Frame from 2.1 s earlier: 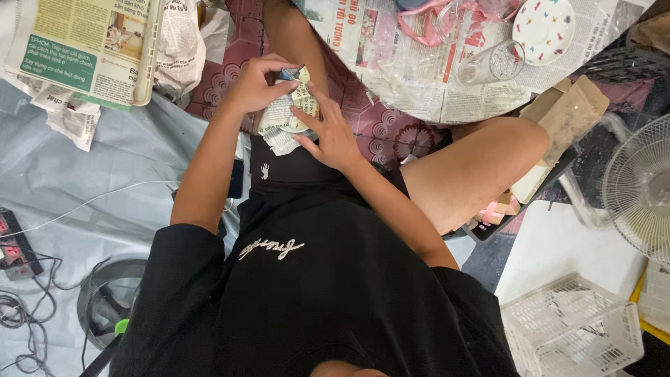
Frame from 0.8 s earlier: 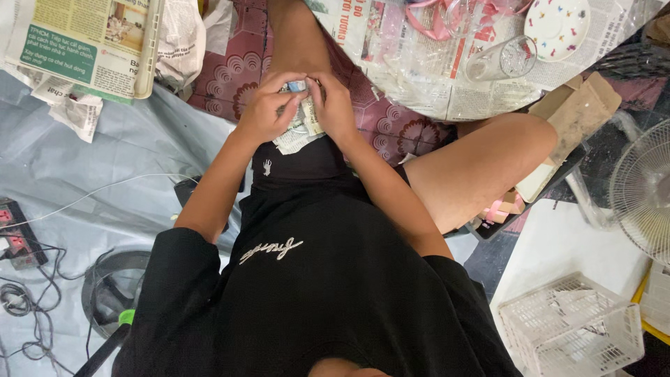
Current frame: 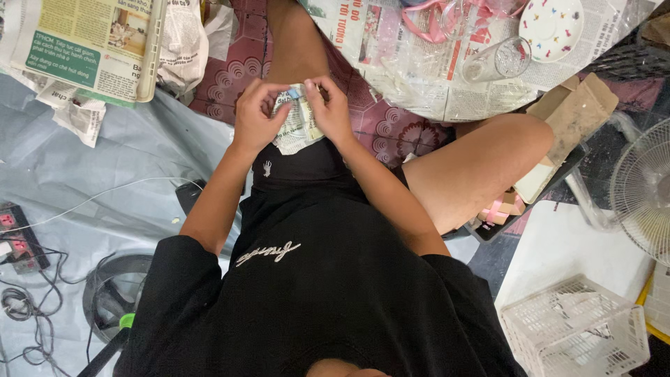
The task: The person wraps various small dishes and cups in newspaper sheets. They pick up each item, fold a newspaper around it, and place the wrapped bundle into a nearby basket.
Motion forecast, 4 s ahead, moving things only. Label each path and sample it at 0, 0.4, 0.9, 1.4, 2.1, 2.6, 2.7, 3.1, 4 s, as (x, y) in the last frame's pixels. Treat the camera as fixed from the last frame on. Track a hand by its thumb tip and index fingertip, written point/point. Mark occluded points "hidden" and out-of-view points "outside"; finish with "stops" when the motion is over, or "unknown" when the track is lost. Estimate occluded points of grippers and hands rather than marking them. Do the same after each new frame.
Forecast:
small newspaper-wrapped dish: (296, 117) (296, 117) (291, 110) (286, 109) (295, 107) (294, 105) (294, 105) (289, 105) (288, 104)
left hand: (290, 106)/(285, 89) (274, 158)/(283, 129) (286, 132)/(279, 128) (286, 120)/(275, 79) (286, 117)/(293, 88) (284, 118)/(293, 88) (285, 118)/(292, 93) (286, 118)/(293, 90) (269, 138)/(265, 94)
right hand: (307, 84)/(306, 86) (303, 86)/(306, 80) (296, 102)/(301, 78) (299, 106)/(299, 77) (319, 143)/(304, 81) (312, 127)/(310, 100) (310, 122)/(306, 107) (298, 113)/(297, 101) (308, 135)/(292, 96)

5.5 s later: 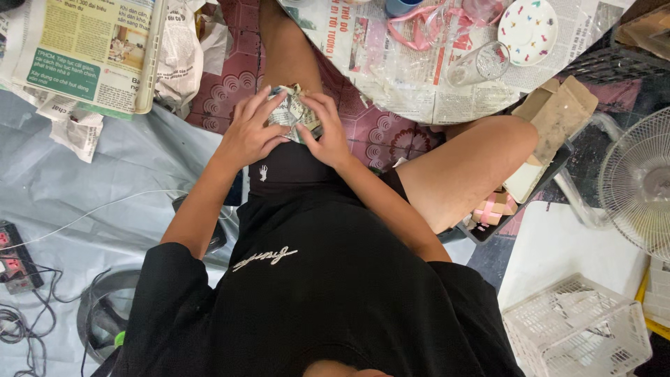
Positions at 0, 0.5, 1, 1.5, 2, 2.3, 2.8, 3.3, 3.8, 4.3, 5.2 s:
small newspaper-wrapped dish: (289, 112) (293, 114) (295, 113) (292, 109) (294, 108) (294, 108) (292, 110) (290, 109) (294, 101) (425, 90) outside
left hand: (286, 142)/(285, 131) (290, 138)/(289, 129) (287, 138)/(286, 128) (287, 126)/(282, 120) (288, 129)/(284, 125) (287, 126)/(285, 121) (289, 128)/(286, 121) (290, 129)/(287, 114) (283, 92)/(276, 98) (422, 64)/(415, 74) (479, 96)/(516, 63)
right hand: (298, 126)/(302, 99) (292, 141)/(296, 86) (301, 139)/(297, 93) (300, 115)/(297, 97) (321, 111)/(319, 105) (306, 109)/(305, 102) (308, 125)/(305, 117) (307, 118)/(292, 98) (298, 134)/(306, 96) (407, 118)/(455, 63) outside

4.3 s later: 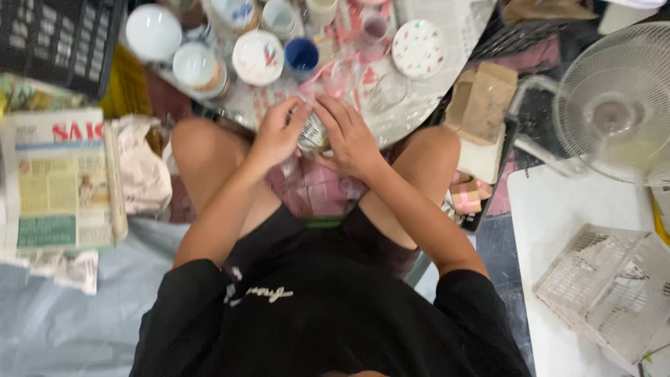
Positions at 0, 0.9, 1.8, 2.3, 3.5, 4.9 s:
small newspaper-wrapped dish: (312, 131) outside outside stops
left hand: (306, 111)/(308, 119) (369, 113)/(378, 78) (309, 51)/(293, 8) (74, 29)/(72, 14) outside outside
right hand: (316, 156)/(318, 103) outside (319, 7)/outside (217, 106)/(201, 48) (184, 153)/(165, 120) (192, 177)/(169, 151)

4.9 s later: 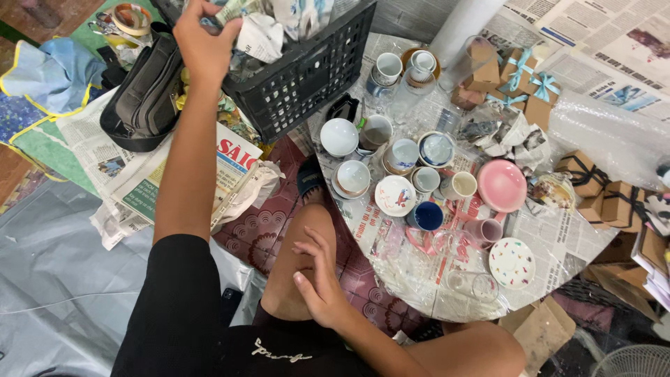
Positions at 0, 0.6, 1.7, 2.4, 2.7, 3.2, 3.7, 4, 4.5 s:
newspaper sheet with green print: (243, 23) (256, 63) (401, 266) (388, 252) (385, 260) (403, 266) (404, 276) (375, 285) (383, 250)
left hand: (240, 20)/(218, 13) (245, 76)/(232, 72) (396, 279)/(405, 257) (386, 243)/(380, 235) (393, 243)/(386, 230) (396, 257)/(398, 239) (401, 287)/(407, 265) (383, 239)/(387, 238) (381, 286)/(382, 244)
right hand: (297, 275)/(298, 244) (310, 272)/(316, 242) (402, 276)/(409, 278) (386, 274)/(392, 264) (387, 276)/(385, 270) (435, 278)/(418, 269) (420, 269)/(407, 269) (426, 280)/(413, 273) (418, 269)/(406, 255)

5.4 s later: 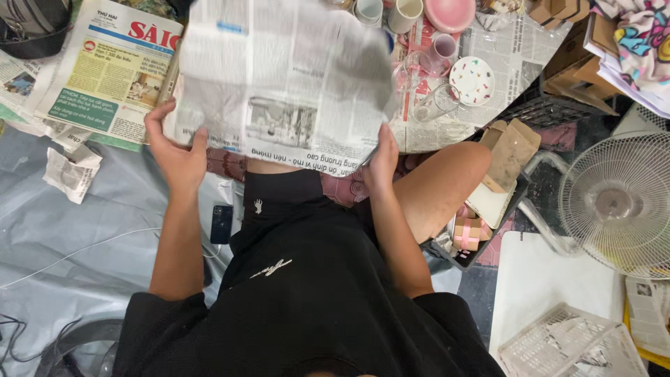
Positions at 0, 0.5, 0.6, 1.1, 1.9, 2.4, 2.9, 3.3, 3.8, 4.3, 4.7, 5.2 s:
newspaper sheet with green print: (283, 89) (288, 147) (289, 139) (267, 156) (303, 123) (324, 112) (330, 114) (330, 116) (306, 131) (291, 142) (260, 138) (287, 141)
pink plate: (450, 9) (450, 9) (450, 9) (450, 9) (450, 9) (450, 9) (453, 34) (471, 19) (383, 61) (311, 120) (271, 135) (280, 144)
left hand: (205, 130)/(174, 107) (264, 146)/(257, 126) (266, 143)/(238, 109) (238, 143)/(232, 127) (352, 135)/(361, 97) (379, 133)/(389, 95) (376, 136)/(388, 101) (375, 135)/(385, 106) (360, 138)/(367, 117) (283, 169)/(285, 148) (200, 116)/(159, 87) (258, 154)/(260, 144)
right hand: (387, 127)/(374, 119) (350, 147)/(349, 156) (353, 145)/(348, 150) (352, 149)/(359, 144) (424, 119)/(429, 104) (482, 31)/(486, 30) (466, 43)/(477, 51) (491, 29)/(498, 35) (418, 66)/(414, 55) (337, 124)/(335, 111) (299, 130)/(298, 114) (299, 128)/(299, 113)

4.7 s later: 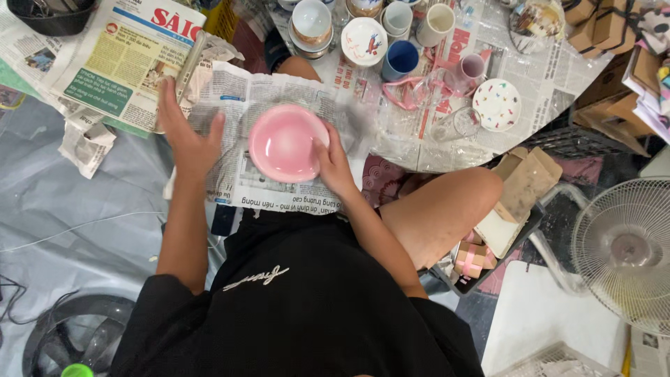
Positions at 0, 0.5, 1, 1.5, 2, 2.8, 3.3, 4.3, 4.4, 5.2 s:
newspaper sheet with green print: (277, 147) (304, 153) (302, 152) (282, 154) (278, 165) (288, 163) (283, 164) (274, 160) (269, 161) (285, 156)
pink plate: (289, 142) (297, 153) (300, 147) (289, 168) (282, 177) (286, 177) (283, 178) (277, 179) (276, 179) hidden
left hand: (221, 120)/(186, 89) (273, 163)/(276, 154) (291, 171)/(294, 153) (282, 174)/(282, 165) (297, 128)/(303, 115) (292, 149)/(304, 126) (288, 149)/(303, 126) (255, 148)/(252, 135) (227, 148)/(233, 147) (296, 196)/(294, 166)
right hand: (317, 142)/(318, 125) (317, 140)/(319, 124) (363, 126)/(392, 109) (300, 176)/(287, 154) (298, 177)/(287, 156) (340, 176)/(327, 160) (300, 156)/(304, 139) (300, 153)/(281, 125) (297, 156)/(282, 125) (291, 161)/(282, 122)

